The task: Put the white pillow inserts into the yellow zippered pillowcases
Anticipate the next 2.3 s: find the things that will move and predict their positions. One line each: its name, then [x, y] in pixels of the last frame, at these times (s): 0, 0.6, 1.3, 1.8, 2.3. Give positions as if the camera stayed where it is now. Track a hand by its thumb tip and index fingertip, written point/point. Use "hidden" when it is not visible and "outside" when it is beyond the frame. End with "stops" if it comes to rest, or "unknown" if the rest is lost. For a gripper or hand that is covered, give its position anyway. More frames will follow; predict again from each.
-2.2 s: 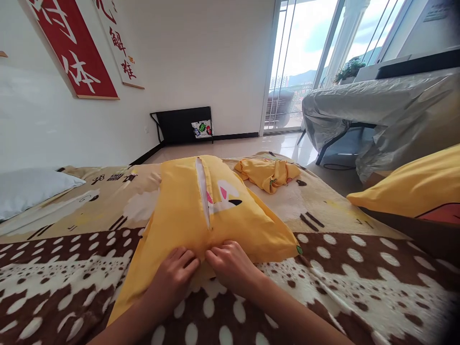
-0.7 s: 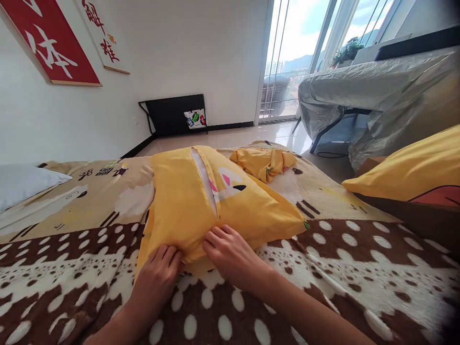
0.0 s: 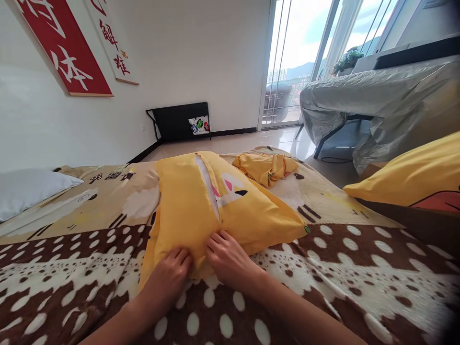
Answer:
left hand: [184, 264]/[188, 271] [188, 266]/[189, 272] [184, 273]/[188, 270] [185, 269]/[181, 279] [163, 284]/[156, 285]

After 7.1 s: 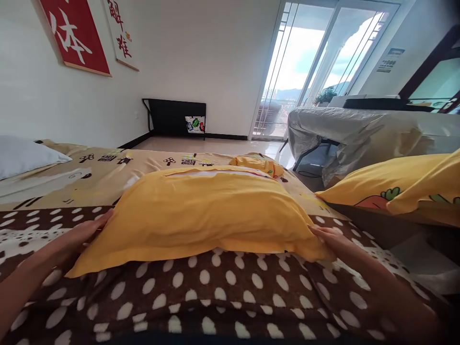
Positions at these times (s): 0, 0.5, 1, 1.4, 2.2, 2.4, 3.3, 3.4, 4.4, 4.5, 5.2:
pillow in yellow rabbit-print pillowcase: [210, 213] [212, 217] [209, 214] [211, 213] [209, 209] [209, 207] [206, 207] [207, 206] [215, 181] [212, 184] [223, 158]
left hand: [116, 207]/[108, 229] [113, 214]/[99, 237] unknown
right hand: [302, 225]/[304, 234] [311, 239]/[308, 242] [311, 238]/[313, 241] [258, 247]/[251, 239] [256, 233]/[254, 238] [257, 226]/[254, 230] [266, 235]/[258, 224] [264, 230]/[258, 224] [272, 186]/[267, 186] [270, 177]/[262, 174] [291, 46]/[305, 93]

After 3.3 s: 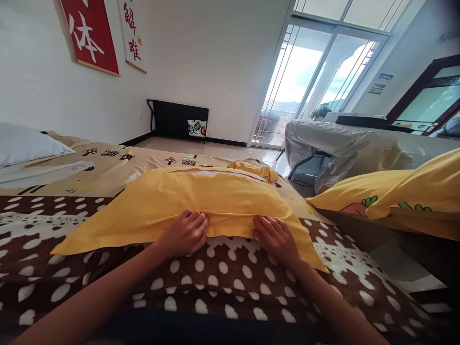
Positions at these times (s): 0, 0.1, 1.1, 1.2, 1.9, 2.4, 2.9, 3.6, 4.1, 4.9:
pillow in yellow rabbit-print pillowcase: [205, 202] [206, 202] [216, 178] [212, 181] [225, 156] [234, 159] [238, 179] [234, 182] [230, 179] [234, 179]
left hand: [206, 232]/[207, 220] [206, 236]/[208, 221] [206, 177]/[210, 177] [203, 173]/[208, 173] [237, 68]/[206, 89] [236, 107]/[205, 115] [239, 120]/[211, 126] [270, 140]/[250, 144] [276, 137]/[242, 138] [194, 126]/[182, 132]
right hand: [258, 231]/[251, 220] [256, 226]/[252, 221] [266, 186]/[261, 186] [264, 177]/[257, 175] [283, 74]/[294, 109] [273, 93]/[287, 119] unknown

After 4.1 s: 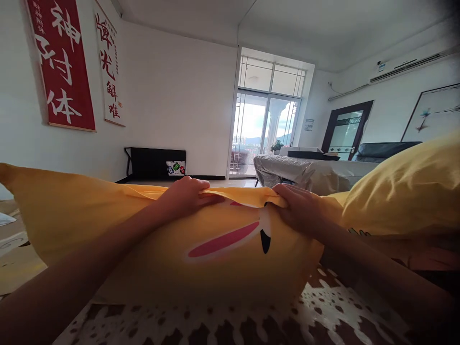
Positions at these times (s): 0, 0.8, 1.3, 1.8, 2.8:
pillow in yellow rabbit-print pillowcase: [190, 244] [196, 242] [191, 248] [191, 252] [190, 255]
left hand: [224, 198]/[197, 201] [153, 193]/[143, 197] [193, 203]/[183, 206] [176, 208]/[177, 210] [142, 215]/[131, 219]
right hand: [275, 201]/[273, 201] [258, 196]/[257, 201] [239, 198]/[255, 209] [232, 213]/[230, 213] [242, 217]/[245, 221]

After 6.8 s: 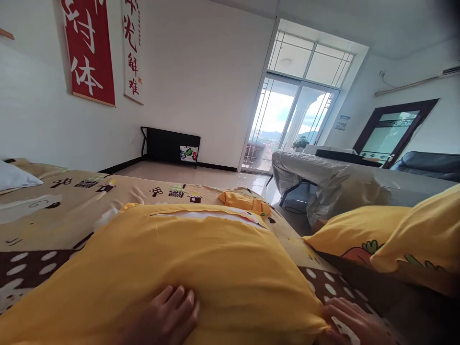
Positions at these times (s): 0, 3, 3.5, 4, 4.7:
pillow in yellow rabbit-print pillowcase: [187, 278] [183, 240] [170, 279] [175, 300] [190, 299]
right hand: [335, 313]/[325, 308] [374, 189]/[376, 190] [306, 206]/[287, 197] [343, 252]/[326, 234] [341, 203]/[342, 211]

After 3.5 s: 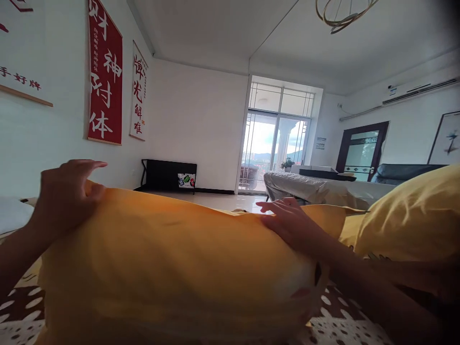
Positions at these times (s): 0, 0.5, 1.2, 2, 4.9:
pillow in yellow rabbit-print pillowcase: [183, 268] [187, 281] [197, 275] [208, 289] [194, 281]
left hand: [107, 180]/[108, 168] [175, 218]/[156, 226] [168, 205]/[158, 211] [217, 227]/[218, 229] [150, 219]/[143, 226]
right hand: [267, 214]/[258, 210] [290, 242]/[284, 234] [281, 210]/[284, 215] [270, 245]/[273, 244] [258, 212]/[266, 216]

